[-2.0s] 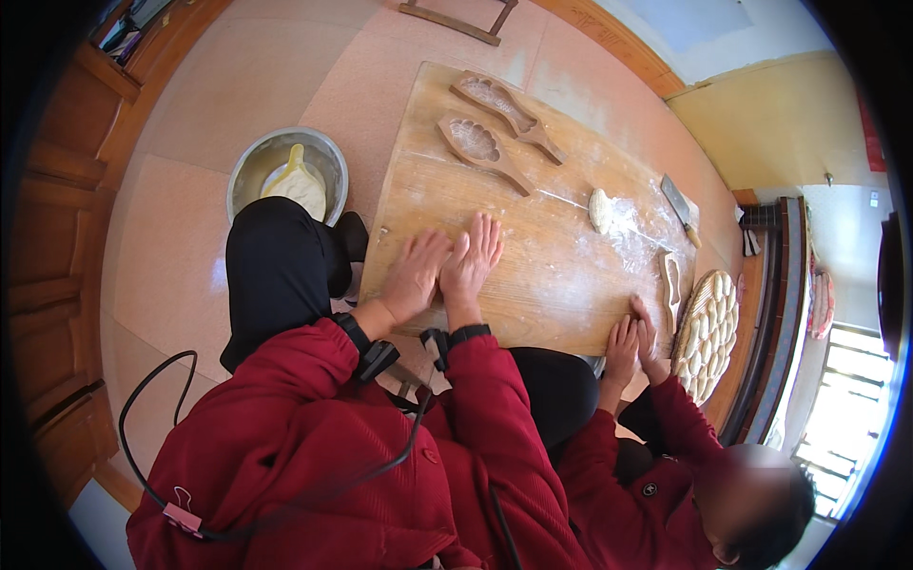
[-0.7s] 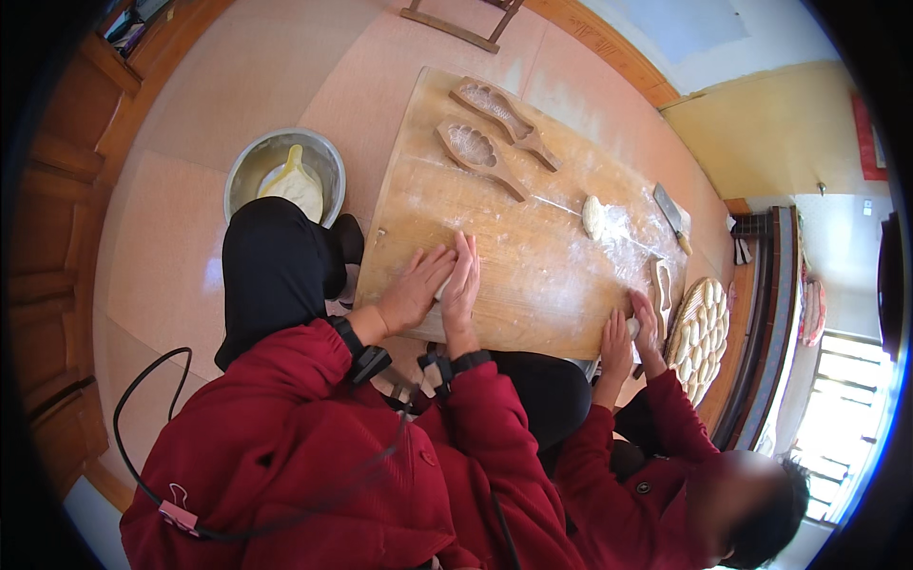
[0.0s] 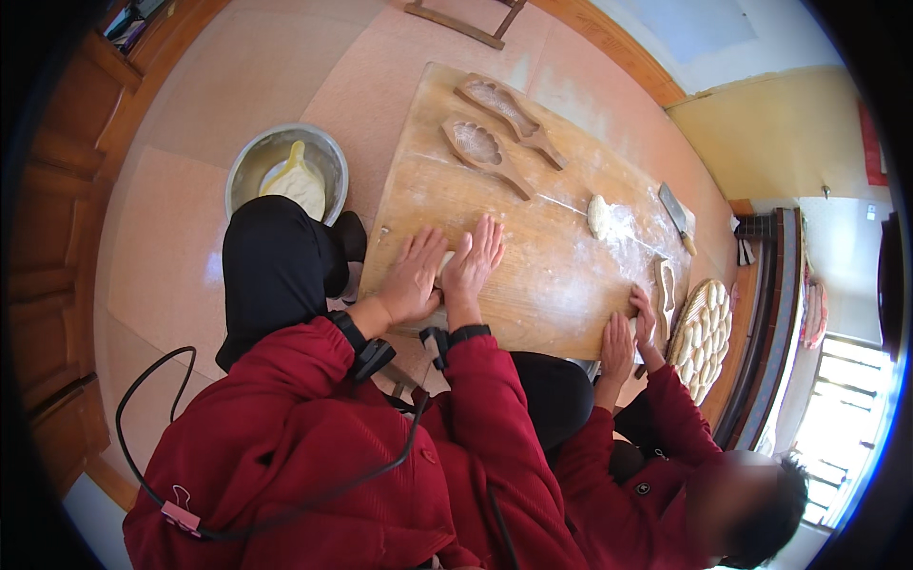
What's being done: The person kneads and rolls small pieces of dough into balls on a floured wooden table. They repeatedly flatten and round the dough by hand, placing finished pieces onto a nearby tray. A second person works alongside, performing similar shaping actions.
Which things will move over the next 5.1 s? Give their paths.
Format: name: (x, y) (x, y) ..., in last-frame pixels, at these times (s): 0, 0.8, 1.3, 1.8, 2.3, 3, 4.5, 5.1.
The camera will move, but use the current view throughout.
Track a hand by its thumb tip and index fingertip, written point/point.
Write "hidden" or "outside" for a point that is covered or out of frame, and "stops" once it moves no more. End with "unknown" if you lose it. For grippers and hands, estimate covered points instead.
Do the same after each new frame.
small white dough ball: (445, 264) (442, 244) (446, 274) (439, 266) (440, 270) hidden hidden (443, 267)
left hand: (441, 284)/(447, 241) (428, 240)/(465, 231) (440, 284)/(451, 258) (430, 261)/(440, 228) (428, 268)/(433, 226) (438, 301)/(457, 264) (439, 296)/(455, 255) (439, 278)/(436, 234)
right hand: (464, 237)/(484, 219) (379, 324)/(376, 303) (499, 263)/(490, 251) (464, 229)/(475, 213) (468, 233)/(483, 218) (459, 260)/(473, 238) (458, 254)/(468, 232) (472, 231)/(491, 214)

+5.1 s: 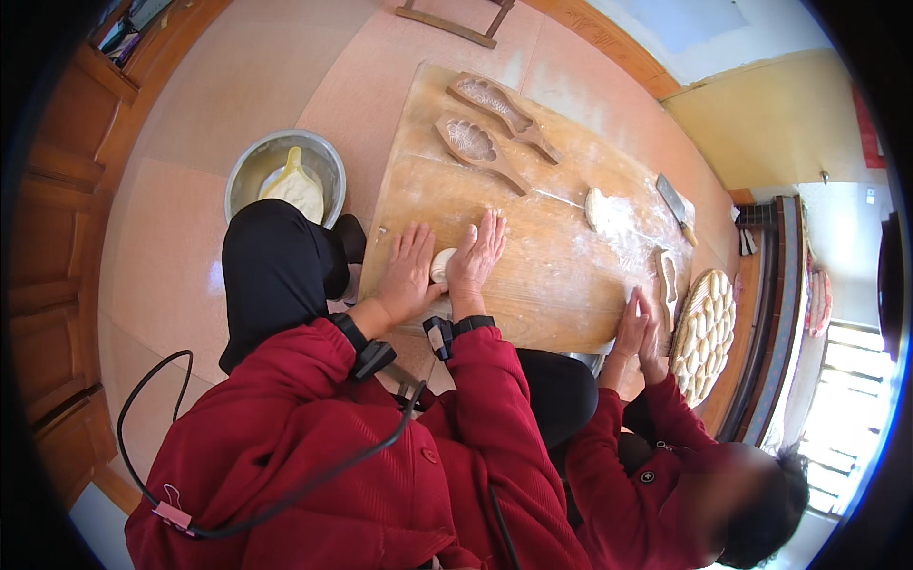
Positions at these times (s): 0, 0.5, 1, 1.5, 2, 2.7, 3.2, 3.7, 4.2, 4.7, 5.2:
left hand: (439, 276)/(434, 233) (437, 285)/(442, 240) (442, 288)/(447, 245) (444, 289)/(452, 249) (443, 294)/(453, 254) (445, 288)/(447, 246) (442, 290)/(446, 245) (447, 285)/(451, 240) (450, 290)/(449, 242) (446, 288)/(455, 247) (447, 299)/(456, 255)
right hand: (470, 228)/(488, 211) (467, 225)/(483, 208) (466, 226)/(483, 208) (466, 232)/(477, 212) (462, 240)/(471, 220) (467, 236)/(485, 218) (469, 230)/(489, 210) (474, 225)/(490, 207) (477, 229)/(488, 211) (471, 229)/(485, 211) (460, 248)/(472, 226)

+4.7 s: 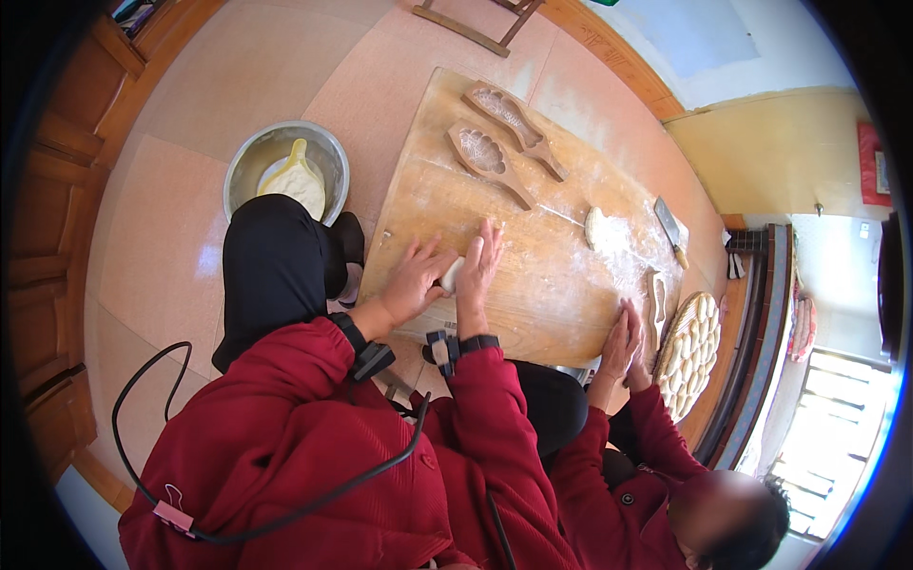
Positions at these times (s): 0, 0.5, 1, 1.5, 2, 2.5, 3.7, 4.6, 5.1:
left hand: (444, 296)/(457, 255) (444, 306)/(457, 264) (447, 316)/(458, 268) (439, 305)/(461, 276) (442, 307)/(454, 264) (448, 305)/(457, 257) (441, 309)/(457, 265) (444, 273)/(481, 263) (435, 256)/(479, 273)
right hand: (473, 239)/(487, 222) (462, 257)/(474, 236) (460, 266)/(468, 243) (454, 265)/(466, 246) (460, 263)/(473, 244) (464, 252)/(478, 235) (463, 260)/(474, 239) (532, 285)/(524, 262) (524, 276)/(518, 259)

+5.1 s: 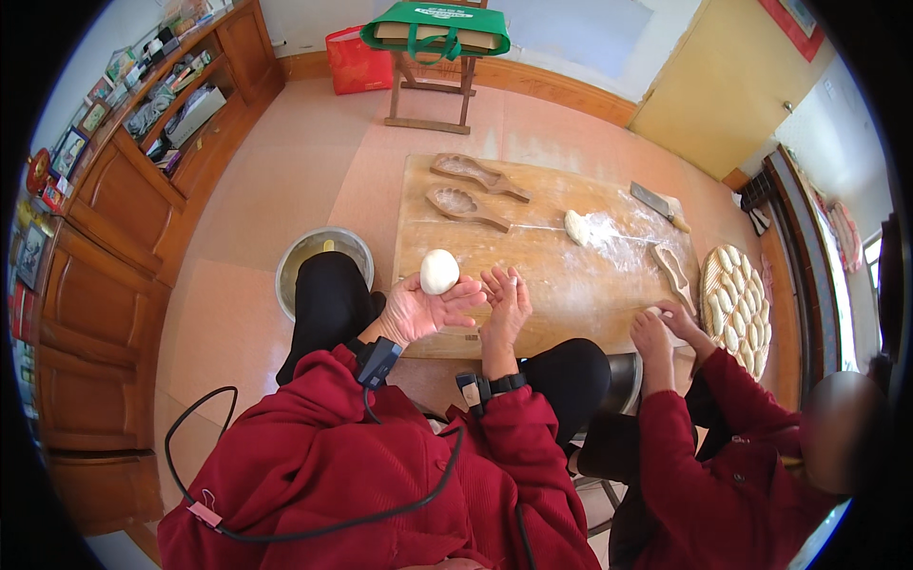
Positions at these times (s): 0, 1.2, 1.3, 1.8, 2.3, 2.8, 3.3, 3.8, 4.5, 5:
small white dough ball: (439, 271) hidden hidden hidden hidden hidden hidden hidden (464, 305) (466, 311)
left hand: (427, 271)/(465, 274) (456, 324)/(458, 292) (452, 321)/(454, 289) (457, 328)/(461, 292) (457, 324)/(462, 290) (462, 327)/(465, 291) (460, 321)/(461, 287) (457, 316)/(456, 283) (458, 319)/(459, 285) (464, 323)/(462, 288)
right hand: (512, 275)/(508, 267) (456, 286)/(461, 269) (453, 287)/(462, 270) (463, 291)/(472, 274) (468, 291)/(478, 277) (472, 288)/(484, 272) (466, 286)/(479, 269) stops

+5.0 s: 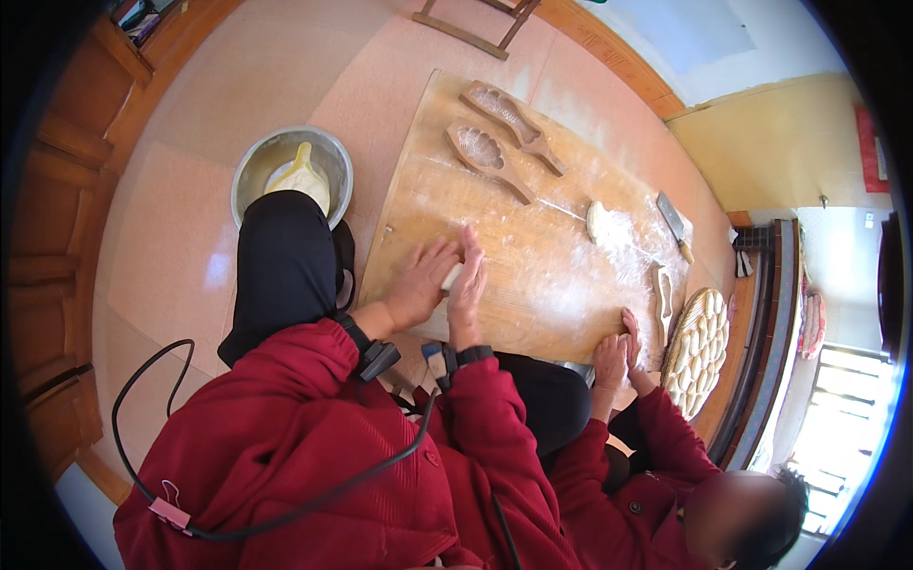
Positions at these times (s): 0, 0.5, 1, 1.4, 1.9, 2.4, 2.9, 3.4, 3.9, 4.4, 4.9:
left hand: (446, 292)/(455, 252) (449, 300)/(461, 262) (449, 301)/(465, 264) (450, 295)/(456, 255) (448, 294)/(459, 256) (446, 294)/(453, 253) (439, 283)/(447, 243) (440, 275)/(443, 236) (442, 278)/(449, 241) (443, 283)/(450, 248) (444, 293)/(458, 255)

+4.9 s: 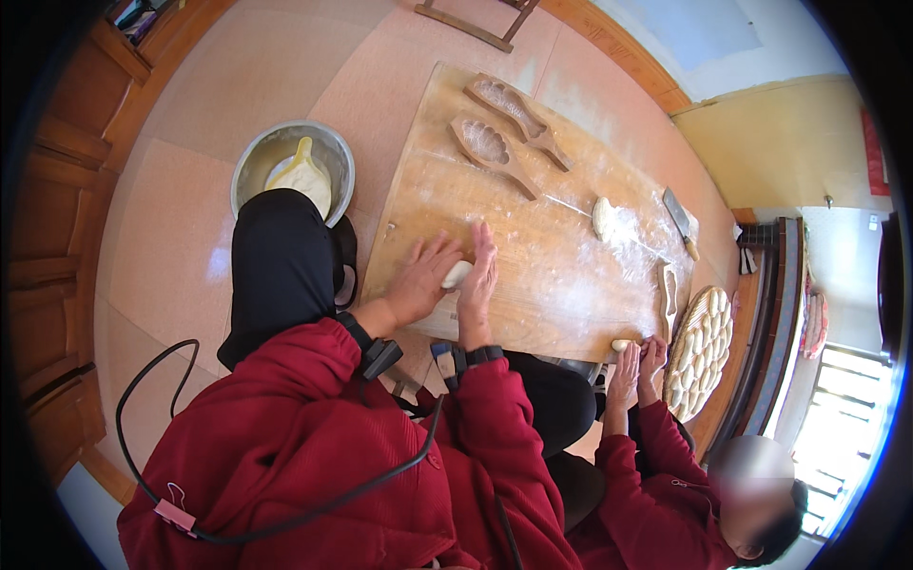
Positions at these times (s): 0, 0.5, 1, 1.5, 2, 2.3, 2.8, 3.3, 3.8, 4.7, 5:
right hand: (472, 246)/(487, 228) (465, 257)/(477, 233) (468, 253)/(481, 232) (473, 244)/(486, 226) (486, 235)/(500, 217) unknown

